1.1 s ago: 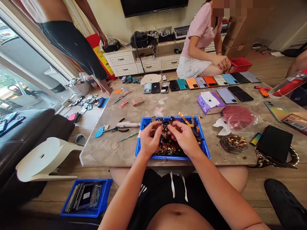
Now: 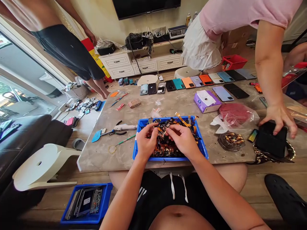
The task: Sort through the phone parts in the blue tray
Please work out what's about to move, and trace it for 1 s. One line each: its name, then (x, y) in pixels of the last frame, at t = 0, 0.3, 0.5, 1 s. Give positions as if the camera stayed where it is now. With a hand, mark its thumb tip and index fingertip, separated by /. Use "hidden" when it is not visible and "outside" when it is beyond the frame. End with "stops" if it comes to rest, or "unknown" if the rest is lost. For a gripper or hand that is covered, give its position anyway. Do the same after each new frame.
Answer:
small orange and black flex cable: (162, 128) (163, 131) (161, 130) (172, 136)
left hand: (157, 129)/(159, 125) (162, 130)/(163, 131) (157, 126)/(159, 130) (139, 125)/(146, 120)
right hand: (165, 129)/(165, 133) (162, 131)/(161, 136) (166, 130)/(164, 133) (175, 137)/(174, 139)

